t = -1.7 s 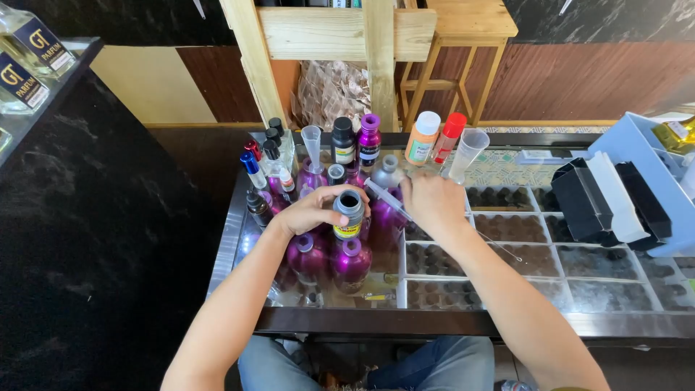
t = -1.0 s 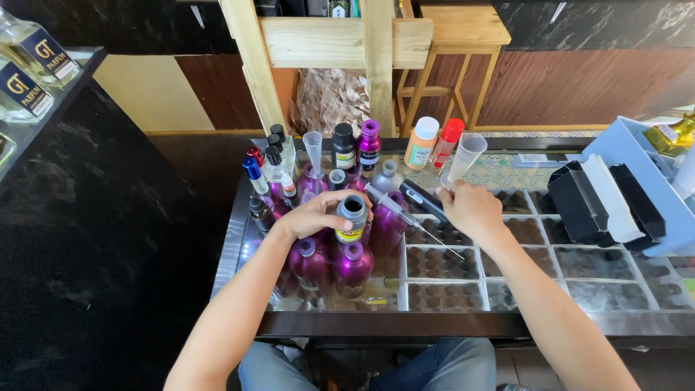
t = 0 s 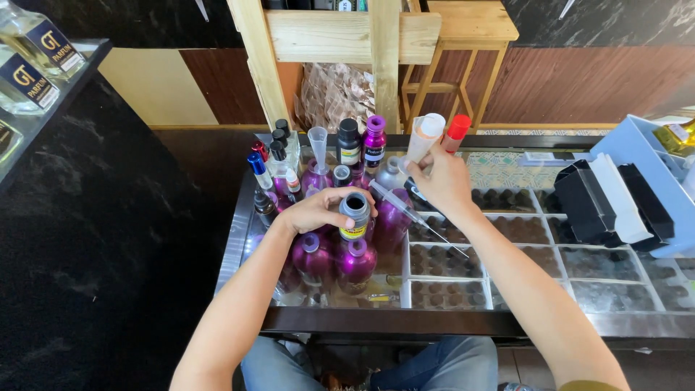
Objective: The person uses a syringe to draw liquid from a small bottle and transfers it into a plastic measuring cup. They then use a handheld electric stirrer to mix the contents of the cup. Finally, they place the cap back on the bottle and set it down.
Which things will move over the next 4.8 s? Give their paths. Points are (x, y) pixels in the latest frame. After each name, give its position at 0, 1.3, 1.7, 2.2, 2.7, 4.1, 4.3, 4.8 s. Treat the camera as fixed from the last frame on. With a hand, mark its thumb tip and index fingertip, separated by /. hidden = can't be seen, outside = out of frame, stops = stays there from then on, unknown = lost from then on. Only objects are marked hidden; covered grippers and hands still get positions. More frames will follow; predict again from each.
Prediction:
gray bottle with yellow label: (354, 216) (362, 212) (367, 210) (368, 211) (368, 211) (373, 198) stops
large clear plastic measuring cup: (420, 142) (401, 144) stops
small clear plastic measuring cup: (318, 147) (318, 147) (318, 147) (318, 147) (318, 147) (318, 147) (321, 140) (334, 157)
left hand: (358, 229)/(375, 201) (367, 224)/(378, 193) (374, 222)/(383, 188) (375, 226)/(382, 189) (375, 228)/(381, 189) (350, 177)/(330, 151) (341, 169)/(333, 152) (339, 173)/(324, 159)
right hand: (407, 167)/(419, 159) (415, 189)/(415, 176) (397, 197)/(386, 183) (390, 220)/(381, 196) (386, 231)/(384, 208) (372, 219)/(382, 197) (372, 220)/(382, 198) (372, 222)/(380, 190)

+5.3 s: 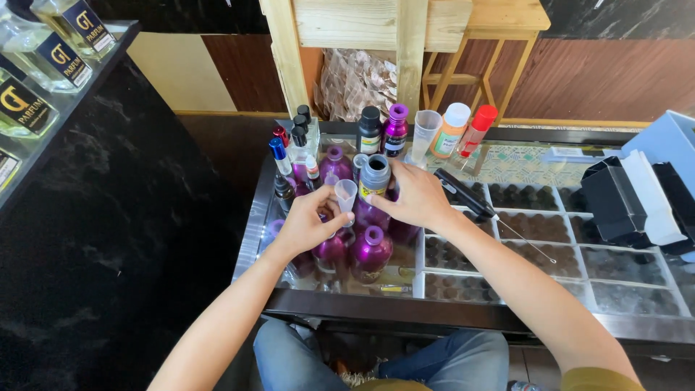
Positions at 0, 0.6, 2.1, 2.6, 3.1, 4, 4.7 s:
gray bottle with yellow label: (375, 177) (346, 164) stops
small clear plastic measuring cup: (345, 199) (347, 203) (385, 204) (380, 203) stops
left hand: (350, 216)/(347, 199) (354, 223)/(342, 216) (385, 191)/(400, 193) (382, 191)/(399, 196) (381, 181)/(400, 189) (377, 181)/(396, 195) (377, 181)/(396, 196)
right hand: (370, 201)/(383, 170) (350, 195)/(360, 155) (472, 160)/(491, 144) (491, 150)/(504, 141) (483, 148)/(500, 141) stops

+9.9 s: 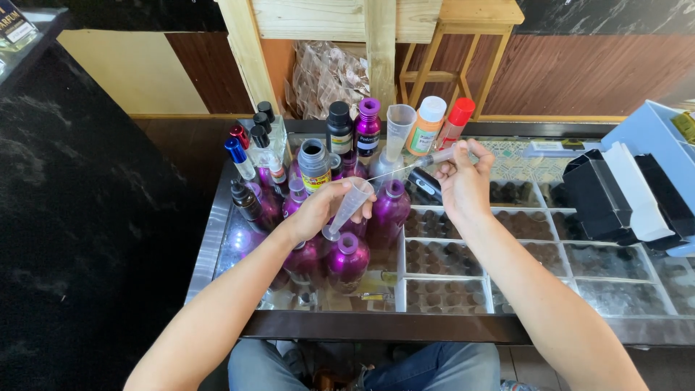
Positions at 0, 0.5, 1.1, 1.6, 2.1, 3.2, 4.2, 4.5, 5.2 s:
small clear plastic measuring cup: (349, 206) (349, 207) (349, 205) (350, 205) (350, 204) (352, 204) (368, 192) (369, 192) (359, 178)
syringe with long needle: (444, 155) (444, 156) (443, 155) (444, 155) (444, 155) (444, 154) (448, 152) (449, 154) (426, 166)
left hand: (350, 184)/(377, 196) (349, 184)/(377, 197) (350, 184)/(377, 194) (348, 186)/(375, 193) (348, 186)/(374, 192) (351, 186)/(377, 192) (369, 212)/(376, 180) (371, 218)/(362, 208) (360, 205)/(353, 200)
right hand: (463, 144)/(472, 143) (464, 143)/(472, 142) (464, 142)/(471, 141) (464, 143)/(471, 143) (464, 142)/(470, 142) (464, 141)/(468, 142) (472, 139)/(473, 142) (473, 140)/(471, 143) (436, 150)/(424, 144)

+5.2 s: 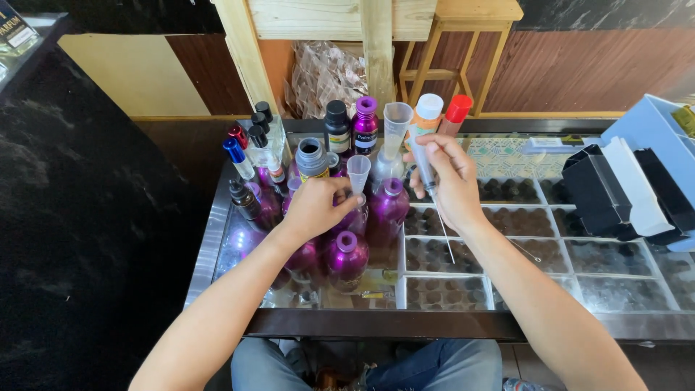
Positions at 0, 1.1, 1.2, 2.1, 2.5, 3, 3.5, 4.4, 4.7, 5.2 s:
large clear plastic measuring cup: (395, 128) (395, 128) (395, 128) (395, 128) (395, 128) (395, 128) (395, 128) (392, 132) (392, 136) (403, 147)
syringe with long needle: (422, 163) (400, 186) (401, 190) (388, 188) (391, 191) (396, 194) (401, 197) stops
left hand: (358, 203)/(351, 198) (357, 203)/(351, 195) (356, 204)/(351, 195) (357, 205)/(357, 197) (359, 209)/(363, 196) (357, 204)/(357, 190) (369, 205)/(364, 189) (365, 203)/(360, 189) (369, 202)/(367, 173) (362, 186)/(355, 161)
right hand: (433, 147)/(421, 141) (405, 198)/(403, 181) (408, 202)/(406, 187) (384, 204)/(382, 200) (377, 210)/(366, 205) (376, 208)/(370, 202) (396, 171)/(395, 163) (384, 156)/(411, 136) (386, 158)/(398, 130) (389, 166)/(401, 150)

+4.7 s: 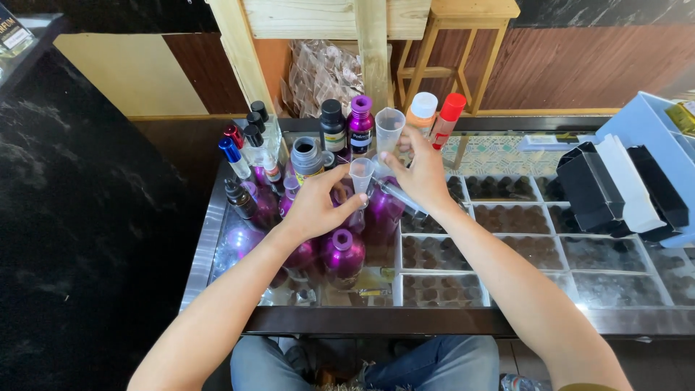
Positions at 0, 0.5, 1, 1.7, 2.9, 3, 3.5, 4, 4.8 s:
large clear plastic measuring cup: (388, 134) (398, 145) (380, 178) (375, 185) stops
small clear plastic measuring cup: (361, 179) (353, 168) (348, 171) (341, 165) stops
left hand: (365, 199)/(362, 171) (357, 184)/(351, 159) (353, 180)/(346, 158) (338, 167)/(338, 155) stops
right hand: (382, 155)/(394, 128) (384, 164)/(396, 148) (371, 197)/(377, 170) (368, 205)/(369, 176) stops

